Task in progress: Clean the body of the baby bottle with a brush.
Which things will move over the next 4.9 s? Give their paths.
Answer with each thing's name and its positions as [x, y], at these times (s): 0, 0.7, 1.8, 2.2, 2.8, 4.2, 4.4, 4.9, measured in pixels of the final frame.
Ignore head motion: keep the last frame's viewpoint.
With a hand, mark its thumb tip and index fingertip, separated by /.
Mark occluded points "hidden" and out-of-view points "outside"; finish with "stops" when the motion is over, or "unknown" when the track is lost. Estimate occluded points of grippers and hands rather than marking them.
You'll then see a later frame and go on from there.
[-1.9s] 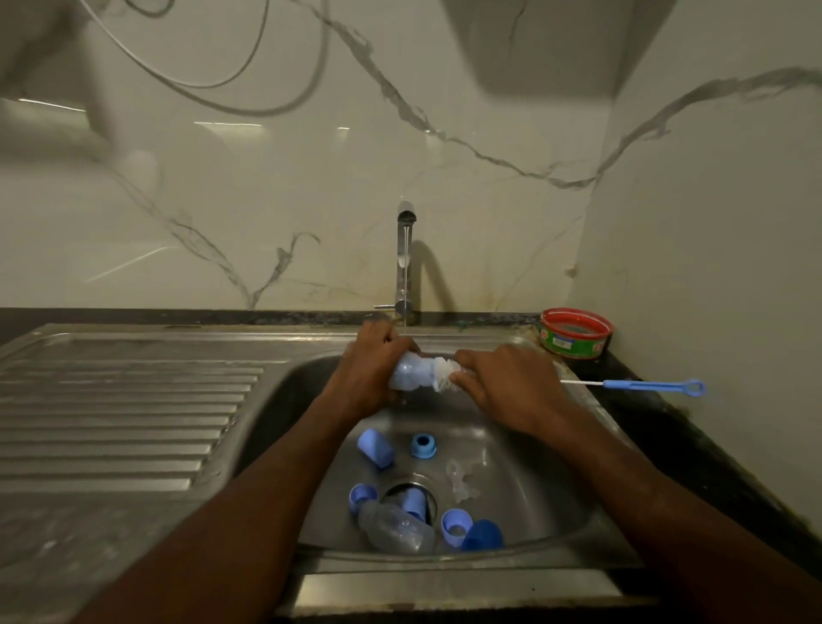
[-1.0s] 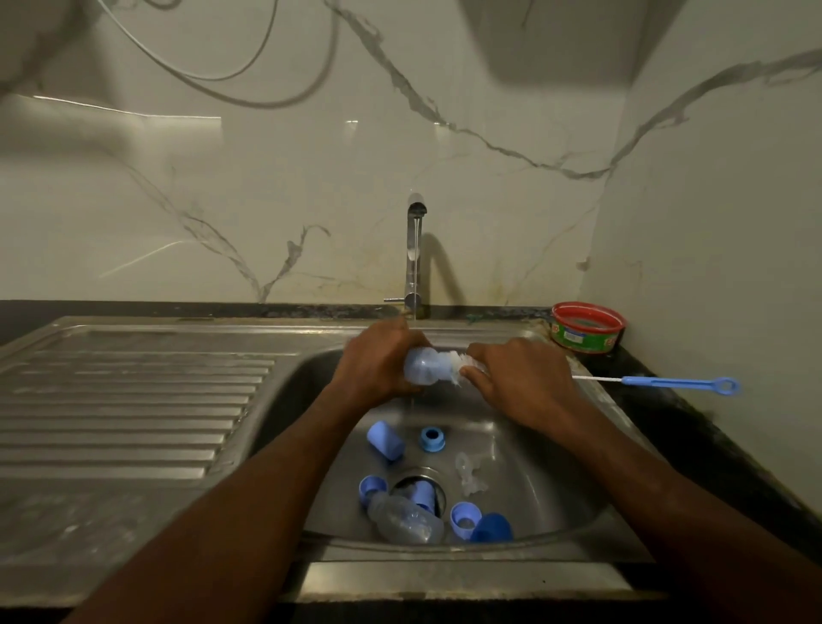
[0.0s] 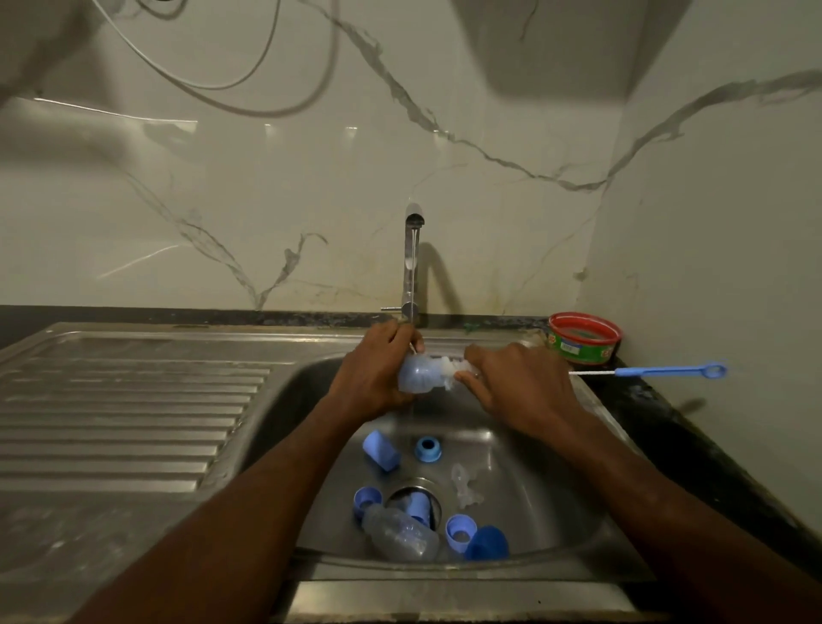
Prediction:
bottle brush with blue handle: [575, 373] [582, 372] [575, 380] [583, 391] [578, 390] [560, 380] [582, 388] [576, 382]
small clear baby bottle: [412, 373] [427, 364] [419, 383] [410, 355] [407, 359] [409, 389] [433, 377] [422, 370]
left hand: [424, 391]/[419, 343] [429, 398]/[431, 337] [425, 398]/[426, 360] [417, 376]/[412, 341] [414, 375]/[414, 344] [425, 414]/[425, 342] [437, 403]/[438, 345] [439, 407]/[426, 335]
right hand: [456, 370]/[465, 352] [467, 362]/[477, 345] [460, 379]/[465, 359] [463, 368]/[470, 354] [457, 372]/[463, 356] [441, 381]/[447, 358] [470, 366]/[480, 349] [457, 367]/[465, 341]

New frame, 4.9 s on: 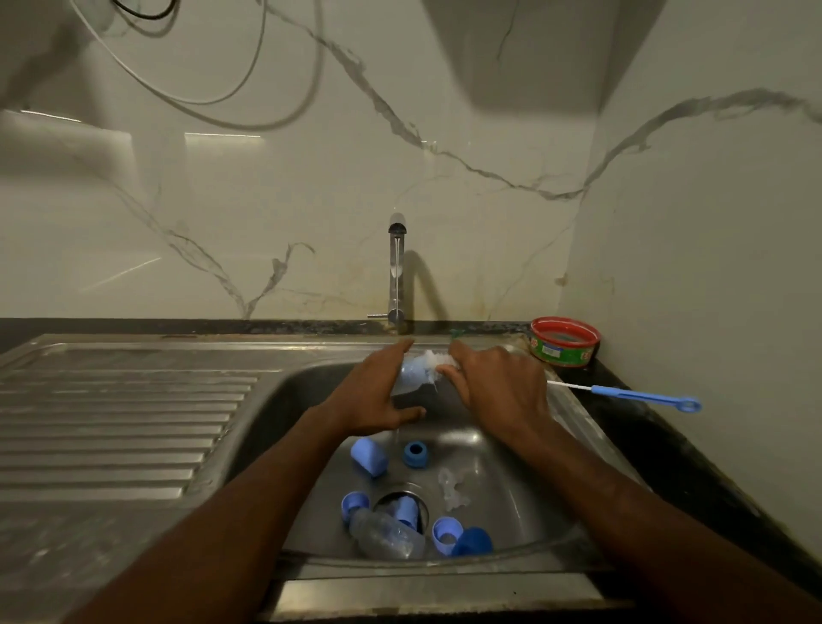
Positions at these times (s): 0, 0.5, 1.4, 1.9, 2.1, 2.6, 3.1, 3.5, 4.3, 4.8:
bottle brush with blue handle: [554, 383] [546, 382] [559, 386] [555, 386] [563, 405] [537, 362] [542, 372] [543, 425] [550, 388] [546, 390]
small clear baby bottle: [407, 374] [400, 386] [406, 385] [404, 394] [410, 396] [403, 410] [409, 406] [414, 396] [397, 384] [406, 402]
left hand: [423, 411]/[411, 340] [421, 409]/[408, 340] [414, 402]/[410, 358] [411, 413]/[418, 369] [410, 412]/[421, 361] [417, 442]/[414, 431] [420, 431]/[417, 404] [419, 410]/[423, 379] [402, 393]/[397, 360] [414, 404]/[416, 372]
right hand: [440, 371]/[448, 345] [430, 381]/[438, 359] [447, 373]/[459, 360] [447, 383]/[458, 366] [440, 401]/[458, 409] [437, 404]/[451, 386] [430, 397]/[443, 381] [436, 393]/[453, 412] [433, 388]/[442, 375] [430, 396]/[440, 389]

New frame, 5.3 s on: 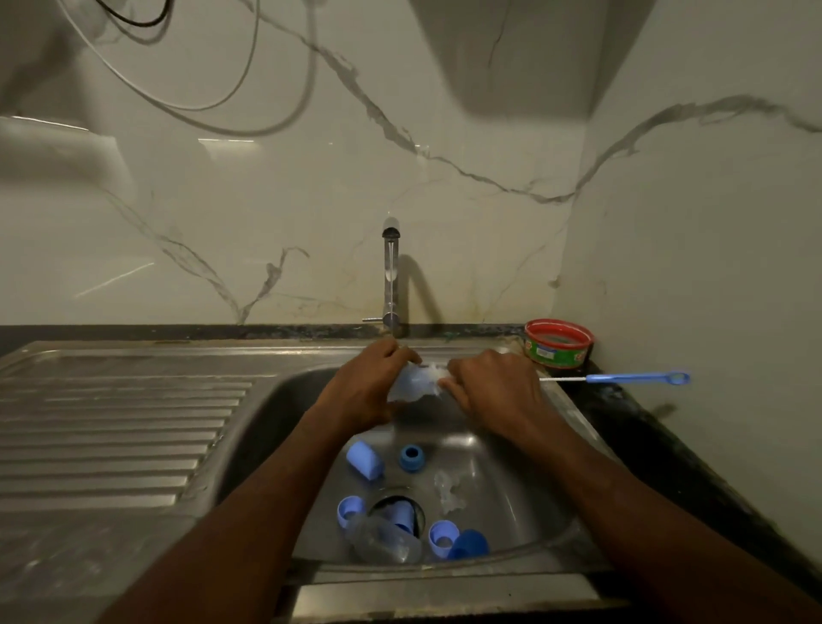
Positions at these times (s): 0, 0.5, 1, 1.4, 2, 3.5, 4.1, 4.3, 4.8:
bottle brush with blue handle: [546, 380] [544, 383] [571, 370] [561, 397] [536, 407] [533, 416] stops
small clear baby bottle: [403, 383] [399, 385] [360, 404] [386, 405] [388, 385] [389, 412] [392, 381] [390, 377] [393, 419]
left hand: [413, 406]/[419, 353] [409, 406]/[411, 359] [352, 413]/[352, 384] [392, 422]/[374, 410] [397, 392]/[378, 369] [392, 401]/[378, 385] [396, 394]/[379, 375] [393, 393]/[377, 375] [384, 430]/[399, 389]
right hand: [443, 382]/[452, 370] [449, 370]/[462, 364] [462, 391]/[485, 376] [462, 419]/[472, 396] [441, 433]/[464, 433] [433, 443]/[451, 436] [437, 445]/[449, 429] [437, 444]/[452, 434] [440, 450]/[455, 441]

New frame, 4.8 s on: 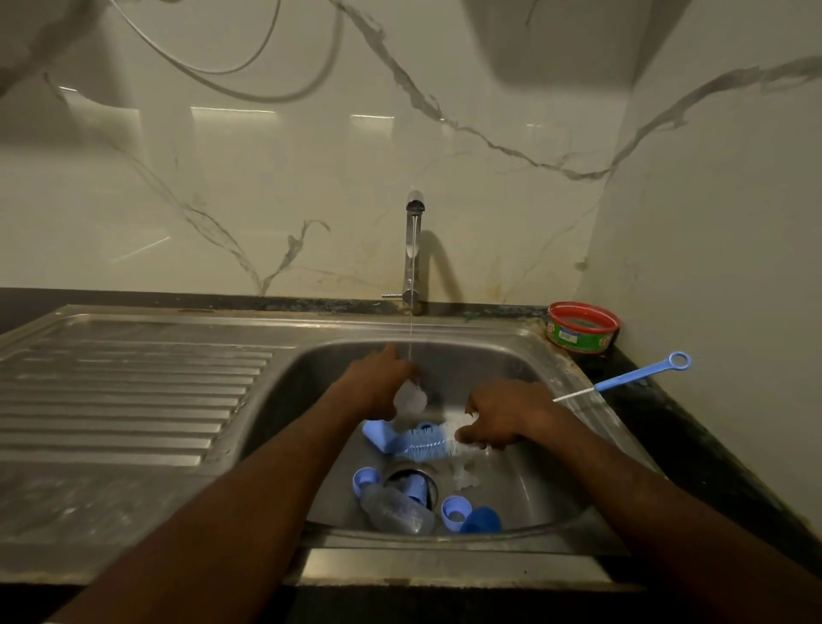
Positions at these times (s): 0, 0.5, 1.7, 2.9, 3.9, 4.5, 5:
small clear baby bottle: [410, 395] [399, 398] [412, 371] [409, 340] [410, 353] [406, 385] [404, 381]
left hand: [400, 406]/[416, 367] [389, 387]/[420, 366] [417, 378]/[404, 354] [416, 351]/[392, 335] [415, 361]/[390, 350] [413, 381]/[391, 365] [409, 380]/[389, 366]
right hand: [456, 429]/[472, 420] [455, 430]/[477, 432] [447, 434]/[468, 432] [442, 438]/[473, 442] stops

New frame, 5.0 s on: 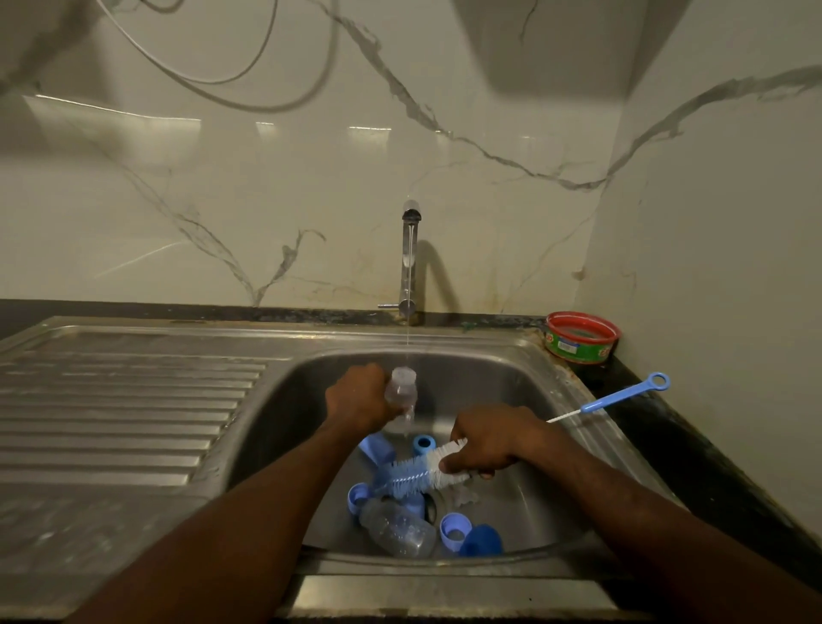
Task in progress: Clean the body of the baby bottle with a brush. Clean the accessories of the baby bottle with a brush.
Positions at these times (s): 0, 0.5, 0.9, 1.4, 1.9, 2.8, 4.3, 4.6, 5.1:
bottle brush with blue handle: [551, 421] [552, 421] [551, 415] [573, 396] [559, 413] [567, 411] [162, 364] [154, 371] [160, 366]
small clear baby bottle: [401, 394] [403, 401] [410, 385] [403, 389] [367, 363] [367, 396] outside outside outside
left hand: [405, 393]/[386, 378] [407, 402]/[388, 384] [420, 406]/[401, 370] [413, 412]/[399, 355] [381, 372]/[352, 329] [377, 390]/[358, 358] outside outside outside
right hand: [440, 459]/[470, 459] [440, 460]/[471, 462] [449, 448]/[475, 451] [479, 415]/[489, 399] [457, 409]/[471, 390] [464, 381]/[478, 372] [36, 351]/[64, 339] [29, 358]/[59, 347] [35, 362]/[65, 345]

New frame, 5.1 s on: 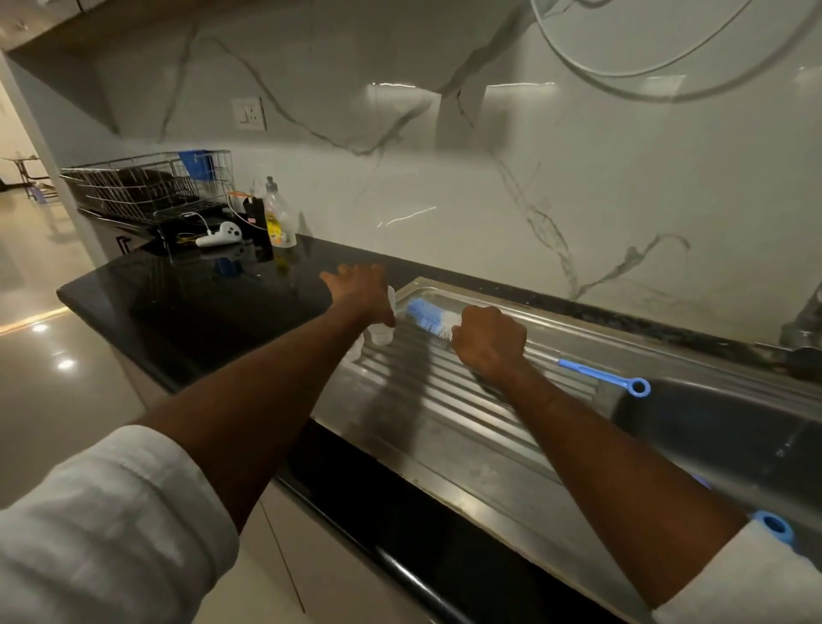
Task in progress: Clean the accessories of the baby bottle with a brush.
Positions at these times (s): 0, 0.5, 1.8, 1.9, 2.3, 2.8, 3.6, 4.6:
bottle brush with blue handle: [530, 355] [613, 367] outside outside outside outside outside outside
clear baby bottle: hidden hidden outside outside [798, 487] [813, 434] outside outside
left hand: [397, 324]/[376, 281] [457, 329]/[447, 282] outside/[767, 606] outside/[761, 603] [752, 502]/[732, 460] [811, 459]/[786, 413] [794, 414]/[800, 403] [819, 409]/[813, 385]
right hand: [453, 329]/[467, 318] [530, 331]/[536, 327] outside outside outside outside outside outside

